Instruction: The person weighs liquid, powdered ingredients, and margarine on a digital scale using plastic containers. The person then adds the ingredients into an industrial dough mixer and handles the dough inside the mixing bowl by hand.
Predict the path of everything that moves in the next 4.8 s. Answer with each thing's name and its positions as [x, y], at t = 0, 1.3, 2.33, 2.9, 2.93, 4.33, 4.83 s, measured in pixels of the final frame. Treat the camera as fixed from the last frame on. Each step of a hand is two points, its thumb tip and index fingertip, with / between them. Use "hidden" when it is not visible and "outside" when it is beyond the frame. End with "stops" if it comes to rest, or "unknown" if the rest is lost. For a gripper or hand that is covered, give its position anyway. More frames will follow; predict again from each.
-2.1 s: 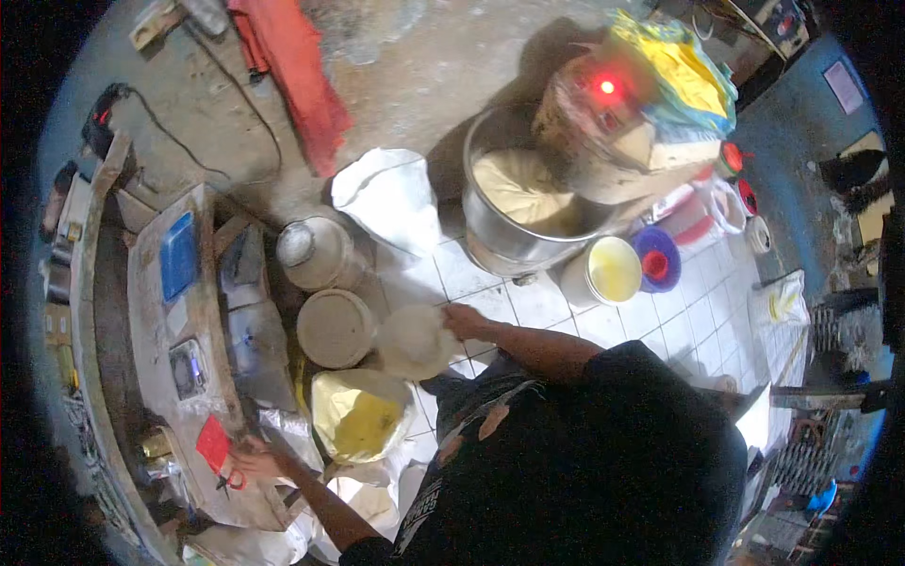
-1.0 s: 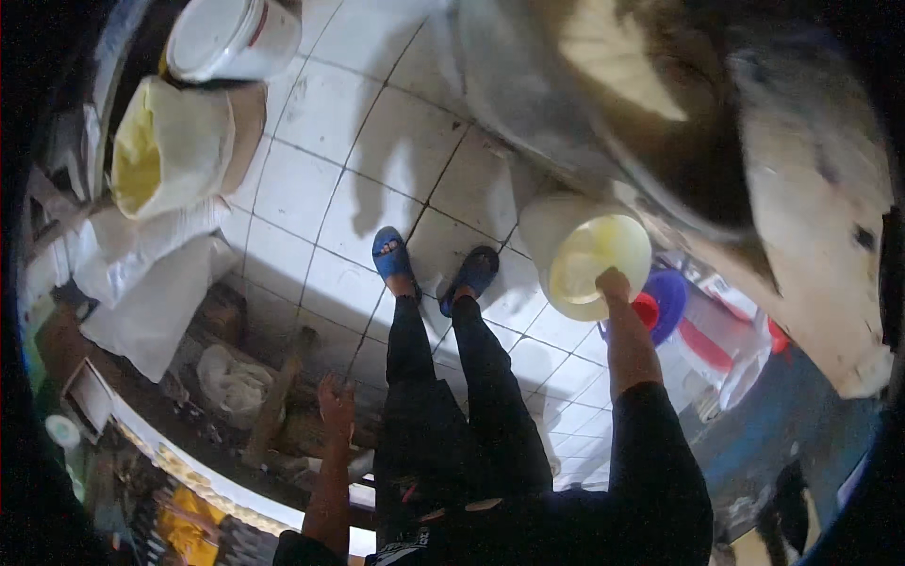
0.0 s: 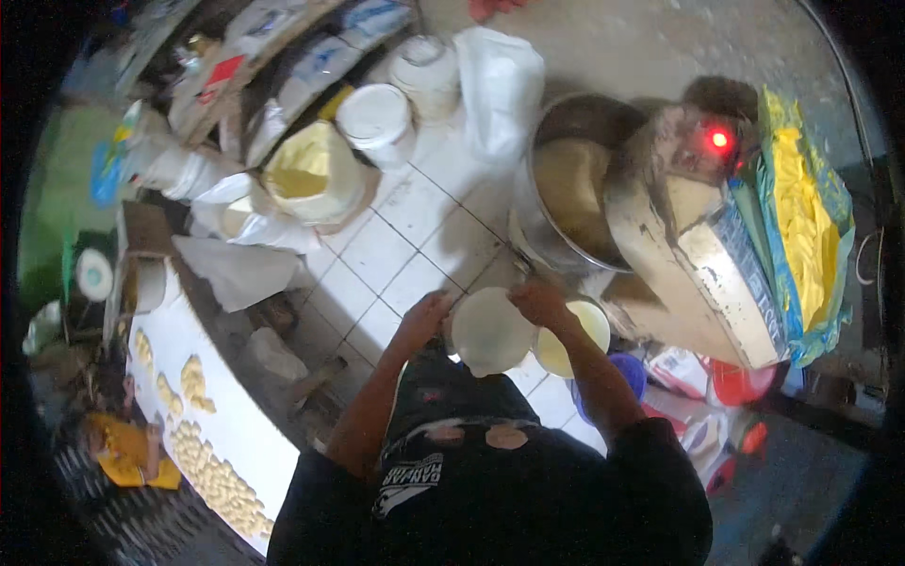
translucent plastic measuring jug: [491, 331] [282, 13] [248, 15] stops
gold foil pouch: [201, 45] [201, 45] [204, 45] [194, 33] [193, 37] [199, 40] [213, 30]
left hand: [441, 307]/[442, 298] [237, 143]/[241, 146] [199, 52]/[187, 63] [179, 49]/[184, 58] [181, 50]/[187, 59] [213, 40]/[204, 48] [218, 26]/[208, 35]
right hand: [511, 298]/[512, 292] [316, 3]/[318, 7] [343, 28]/[342, 29] [303, 41]/[302, 43] [290, 41]/[289, 43] [203, 28]/[202, 26] [241, 20]/[235, 36]

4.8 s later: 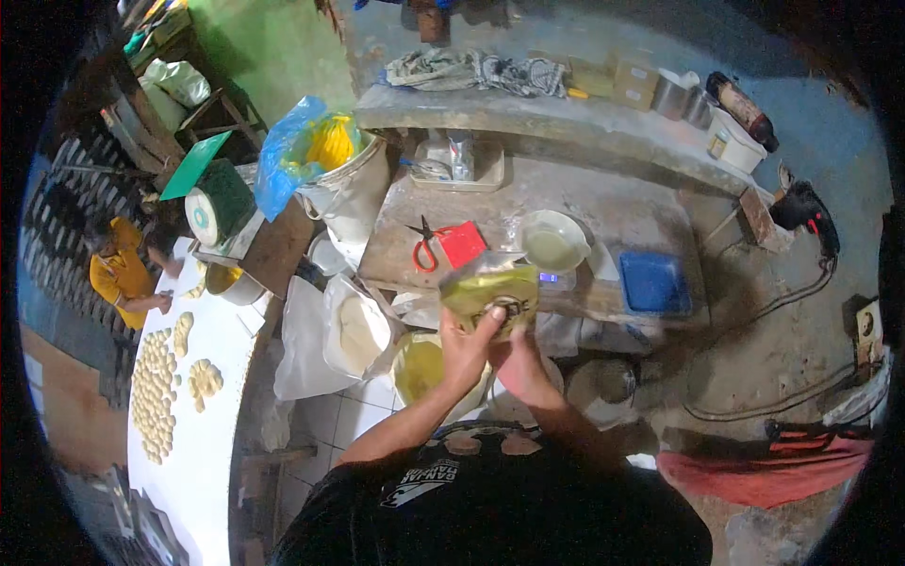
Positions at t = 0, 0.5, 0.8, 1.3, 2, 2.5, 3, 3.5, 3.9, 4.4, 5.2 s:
gold foil pouch: [489, 294] [556, 264] [615, 244] [610, 242] stops
left hand: [497, 311]/[480, 287] [539, 306]/[516, 262] [435, 361]/[419, 345] [396, 455]/[393, 456] [422, 418]/[419, 417] [414, 427]/[413, 428] [554, 322]/[558, 312] [589, 228]/[607, 226] [583, 234]/[604, 229] [575, 241]/[595, 237] [571, 242]/[596, 236]
right hand: [524, 328]/[506, 300] [575, 284]/[560, 272] [620, 255]/[637, 243] [617, 252]/[644, 239] [621, 247]/[647, 234] [612, 238]/[640, 224] [622, 238]/[641, 228] [623, 236]/[625, 226] [623, 238]/[627, 229] [621, 237]/[622, 232] [621, 243]/[631, 235]

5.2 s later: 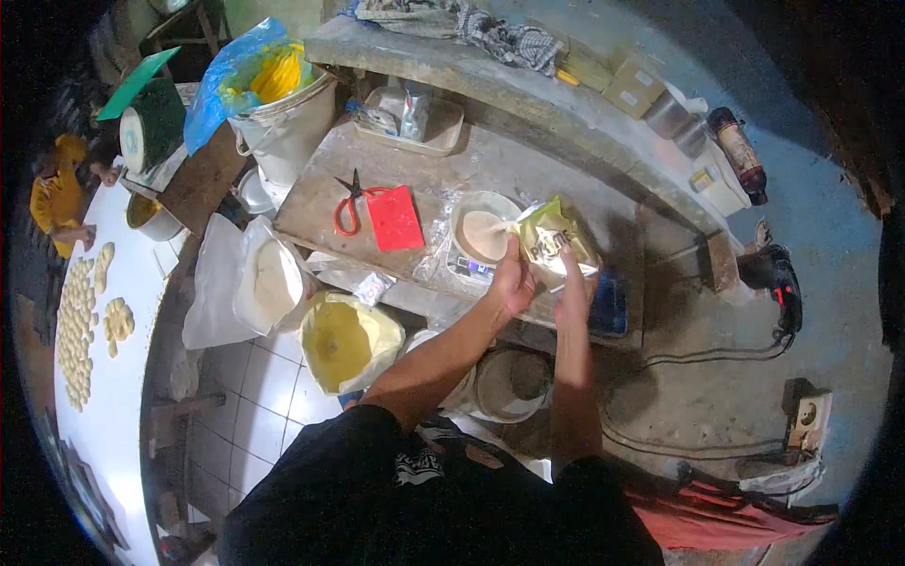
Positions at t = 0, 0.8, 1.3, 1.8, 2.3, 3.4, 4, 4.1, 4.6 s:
left hand: [510, 234]/[540, 233] [462, 334]/[477, 335] [338, 387]/[345, 385] [309, 400]/[312, 401] [310, 390]/[313, 390] stops
right hand: [566, 250]/[578, 242] [561, 247]/[591, 244] [559, 242]/[594, 243] [566, 248]/[600, 252] [555, 248]/[590, 247] [561, 248]/[593, 244] stops

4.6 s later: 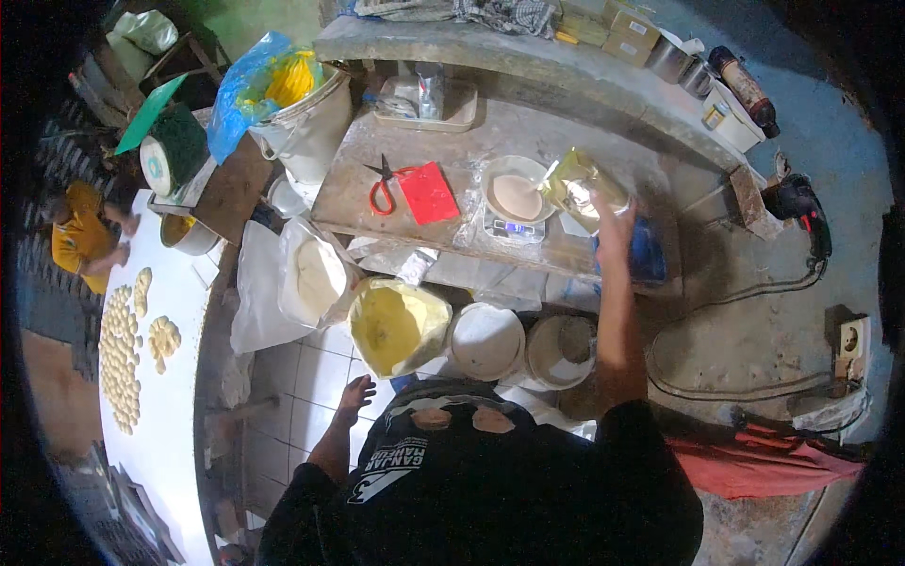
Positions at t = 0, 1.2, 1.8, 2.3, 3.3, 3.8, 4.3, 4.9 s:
left hand: [369, 376]/[371, 378] [369, 377]/[373, 376] [563, 184]/[572, 189] [566, 205]/[578, 209] [429, 350]/[434, 341] [415, 358]/[419, 349] [404, 362]/[411, 352] [414, 348]/[418, 339]
right hand: [595, 196]/[627, 189] [587, 190]/[621, 187] [598, 196]/[597, 191] [605, 198]/[604, 198] [597, 199]/[617, 192] [600, 201]/[604, 196] [598, 202]/[600, 197] [609, 202]/[595, 199]

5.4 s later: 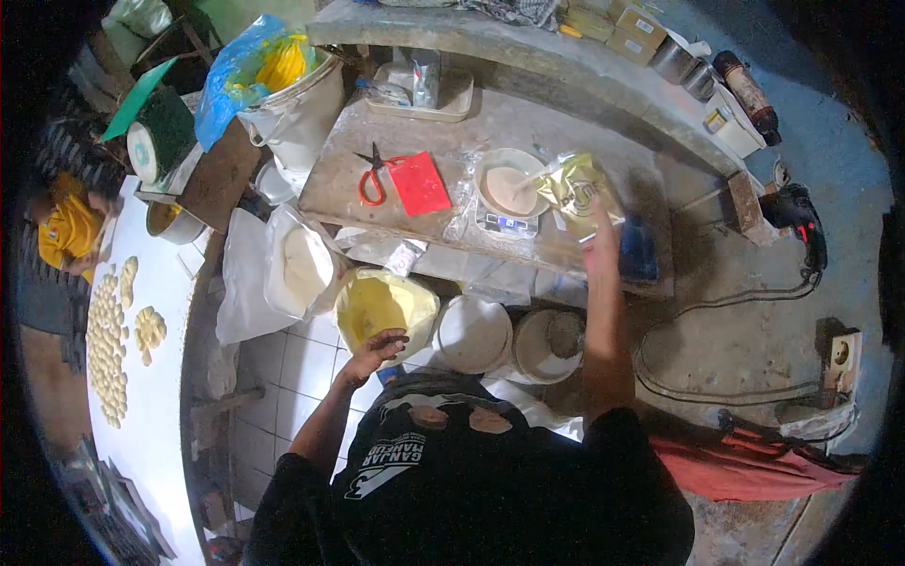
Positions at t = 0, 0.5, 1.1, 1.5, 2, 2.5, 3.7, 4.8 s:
gold foil pouch: [578, 194] [581, 208] [437, 248] [425, 191] [424, 194] [449, 151] [449, 87] [449, 87]
silver foil pouch: [424, 79] [424, 79] [424, 79] [424, 79] [424, 79] [424, 79] [424, 87] [552, 184]
left hand: [401, 346]/[405, 334] [402, 311]/[409, 306] [406, 234]/[406, 237] [392, 186]/[397, 181] [396, 192]/[400, 190] [428, 128]/[430, 136] [417, 64]/[414, 64] [416, 261]/[409, 222]
right hand: [598, 200]/[593, 195] [596, 216]/[574, 208] [464, 244]/[430, 249] [458, 291]/[453, 290] [530, 221]/[528, 216] [519, 205]/[520, 200] [510, 315]/[515, 311] [581, 208]/[563, 194]

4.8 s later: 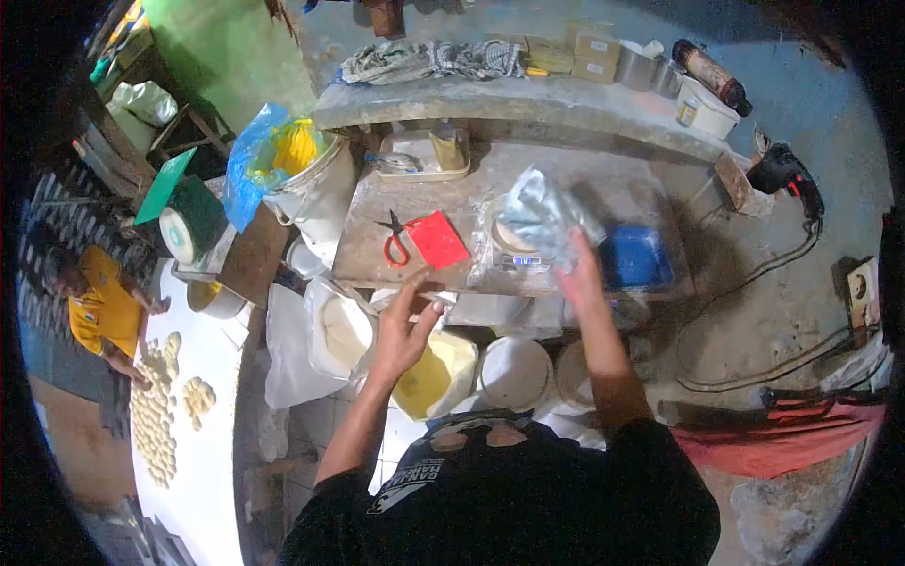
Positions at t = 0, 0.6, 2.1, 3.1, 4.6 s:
silver foil pouch: [549, 216] [562, 214] [572, 206] [571, 205] [592, 213]
left hand: [440, 306]/[429, 274] [386, 427]/[383, 423] [382, 427]/[382, 427] [388, 431]/[389, 433] [386, 418]/[388, 419]
right hand: [579, 232]/[562, 223] [573, 219]/[610, 206] [586, 212]/[623, 200] [584, 210]/[623, 199] [615, 221]/[605, 220]

